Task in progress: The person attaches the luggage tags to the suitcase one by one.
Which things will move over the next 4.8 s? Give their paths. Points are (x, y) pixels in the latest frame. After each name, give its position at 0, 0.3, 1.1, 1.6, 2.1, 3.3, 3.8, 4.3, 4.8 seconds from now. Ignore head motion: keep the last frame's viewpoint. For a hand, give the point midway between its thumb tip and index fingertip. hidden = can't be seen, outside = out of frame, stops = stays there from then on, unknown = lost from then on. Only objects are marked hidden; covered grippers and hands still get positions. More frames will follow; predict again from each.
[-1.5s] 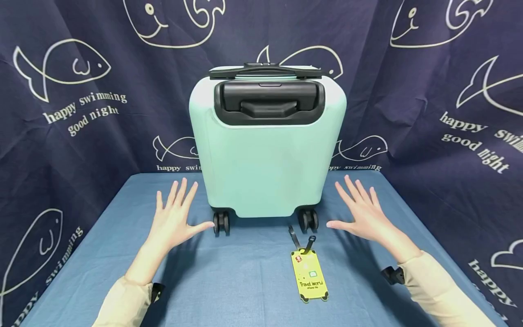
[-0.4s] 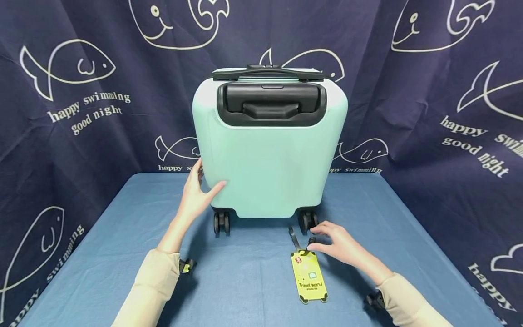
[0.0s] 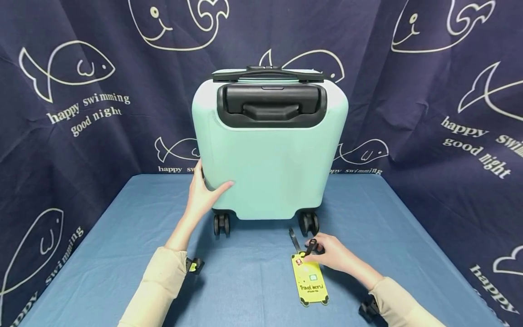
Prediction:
yellow luggage tag with black strap: (310, 278) (310, 278) (310, 280) (311, 281) (312, 276) (320, 272) (324, 264) (325, 250) (324, 238)
right hand: (309, 253) (309, 256) (311, 258) (310, 258) (310, 254) (320, 253) (326, 244) (328, 230) (329, 217)

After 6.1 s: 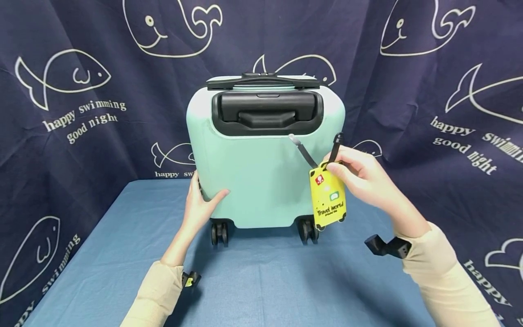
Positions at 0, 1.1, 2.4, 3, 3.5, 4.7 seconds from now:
yellow luggage tag with black strap: (328, 195) (336, 131) (311, 113) (300, 105) (298, 100) (294, 101)
left hand: (218, 177) (217, 178) (217, 179) (217, 178) (217, 179) (201, 173)
right hand: (331, 170) (335, 102) (304, 86) (300, 78) (293, 72) (291, 73)

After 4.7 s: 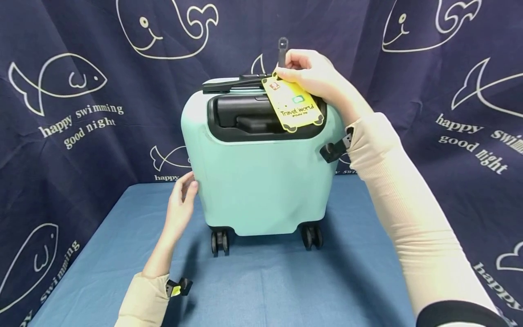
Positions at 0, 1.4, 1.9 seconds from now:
left hand: (199, 177) (182, 119) (186, 89)

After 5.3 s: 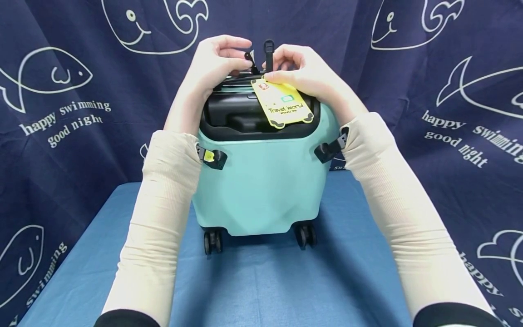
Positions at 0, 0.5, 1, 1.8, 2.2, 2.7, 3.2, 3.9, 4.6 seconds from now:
left hand: (254, 53) (259, 55) (265, 62) (260, 58) (265, 60) (260, 64) (259, 63) (264, 64) (267, 65)
right hand: (274, 73) (274, 72) (274, 71) (275, 64) (277, 57) (278, 50) (278, 48) (276, 52) (276, 53)

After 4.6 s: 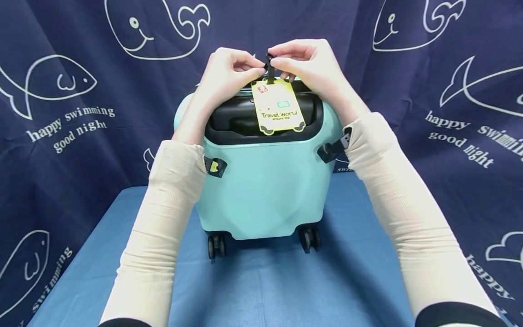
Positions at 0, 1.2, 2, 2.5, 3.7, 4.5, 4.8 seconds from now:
right hand: (277, 56) (274, 62) (277, 61) (274, 63) (274, 66) stops

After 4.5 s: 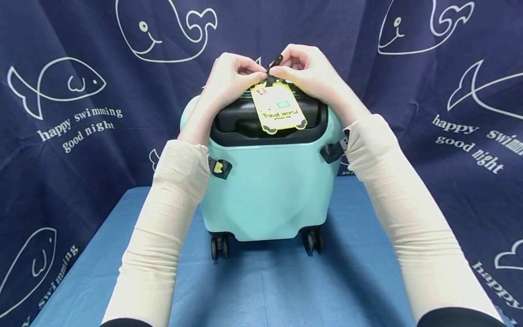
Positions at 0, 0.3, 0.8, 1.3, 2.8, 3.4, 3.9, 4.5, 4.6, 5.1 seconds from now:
left hand: (269, 75) (269, 75) (270, 70) (278, 66) (279, 73) (277, 73) stops
right hand: (279, 71) (277, 71) (281, 69) (281, 64) (281, 64) (281, 61) (286, 53) (281, 57) (282, 58) (282, 64)

